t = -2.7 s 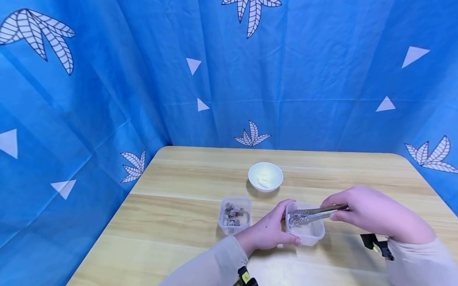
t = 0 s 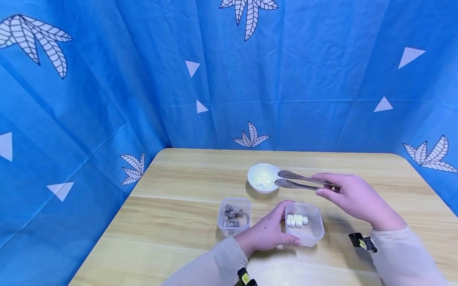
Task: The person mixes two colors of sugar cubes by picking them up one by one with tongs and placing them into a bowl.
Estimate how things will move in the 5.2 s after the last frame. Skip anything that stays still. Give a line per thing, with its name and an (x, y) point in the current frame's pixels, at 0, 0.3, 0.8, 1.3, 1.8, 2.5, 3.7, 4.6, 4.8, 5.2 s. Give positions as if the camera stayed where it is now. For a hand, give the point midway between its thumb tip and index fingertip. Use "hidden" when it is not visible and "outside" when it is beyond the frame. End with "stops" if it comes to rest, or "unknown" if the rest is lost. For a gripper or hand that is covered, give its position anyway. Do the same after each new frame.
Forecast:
metal tongs: (307, 183) (317, 187) (322, 215) (312, 221) (315, 215) (323, 205) (301, 184) (301, 184) (304, 184) (316, 186)
right hand: (311, 186) (321, 191) (329, 214) (316, 224) (319, 216) (329, 205) (307, 187) (305, 187) (308, 187) (320, 189)

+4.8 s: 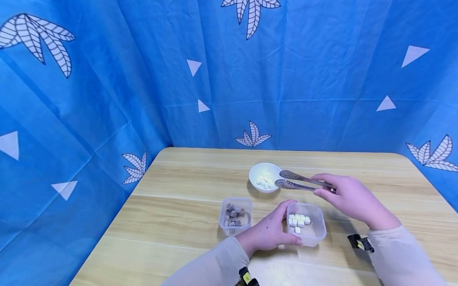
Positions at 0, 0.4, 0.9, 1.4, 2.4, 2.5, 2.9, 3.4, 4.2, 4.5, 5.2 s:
metal tongs: (306, 184) (318, 185) (328, 193) (333, 200) (318, 223) (315, 222) (323, 212) (322, 200) (303, 183) (299, 182) (305, 179)
white sugar cube: (298, 230) (298, 230) (298, 230) (298, 230) (297, 222) (297, 222) (296, 218) (292, 203) (277, 180) (275, 178) hidden
right hand: (310, 186) (322, 188) (334, 195) (340, 201) (322, 224) (321, 224) (327, 213) (327, 202) (308, 186) (303, 185) (310, 183)

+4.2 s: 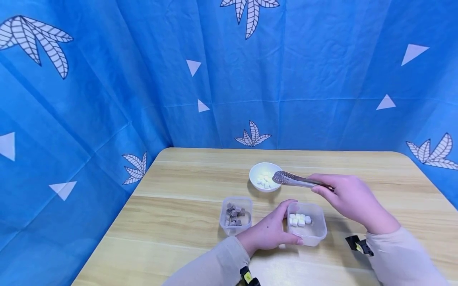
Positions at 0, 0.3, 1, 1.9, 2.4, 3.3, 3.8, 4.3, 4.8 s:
metal tongs: (303, 182) (299, 181) (305, 178) (330, 200) (317, 214) (315, 217) (323, 214) (328, 197) (310, 180)
white sugar cube: hidden hidden hidden hidden hidden hidden (293, 218) (290, 203) (277, 178)
right hand: (308, 185) (303, 184) (310, 182) (335, 201) (320, 214) (320, 219) (328, 215) (334, 200) (315, 182)

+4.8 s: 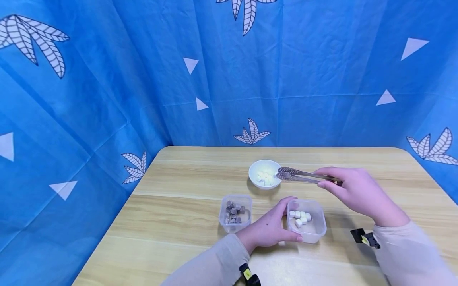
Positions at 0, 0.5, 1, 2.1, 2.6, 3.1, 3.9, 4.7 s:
metal tongs: (308, 177) (307, 175) (319, 173) (314, 207) (315, 213) (320, 208) (331, 203) (326, 203)
right hand: (314, 180) (310, 179) (323, 176) (319, 208) (319, 212) (325, 208) (336, 203) (332, 203)

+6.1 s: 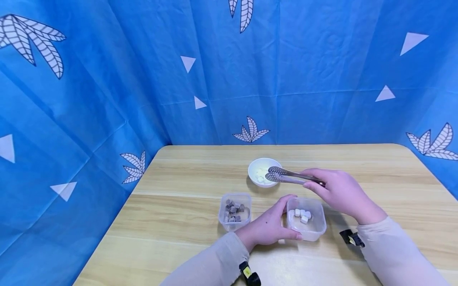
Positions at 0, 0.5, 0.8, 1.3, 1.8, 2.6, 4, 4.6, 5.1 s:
metal tongs: (296, 177) (311, 178) (328, 188) (324, 203) (315, 209) (321, 203) (301, 175) (319, 176) (327, 208)
right hand: (300, 180) (315, 181) (332, 189) (328, 203) (320, 209) (326, 204) (305, 178) (323, 179) (332, 209)

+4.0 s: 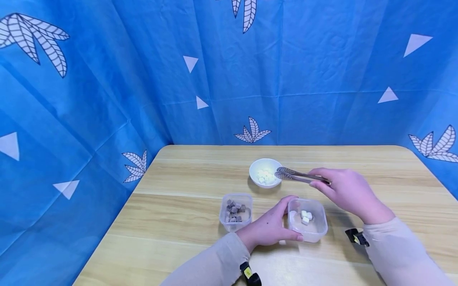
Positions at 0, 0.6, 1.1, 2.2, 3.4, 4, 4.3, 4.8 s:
metal tongs: (303, 177) (322, 179) (329, 211) (317, 214) (314, 174) (303, 176) (303, 177) (319, 181)
bunch of white sugar cubes: (306, 217) (306, 217) hidden hidden (288, 170) (280, 173) hidden hidden
right hand: (307, 180) (326, 182) (334, 212) (323, 218) (320, 179) (308, 181) (309, 181) (325, 184)

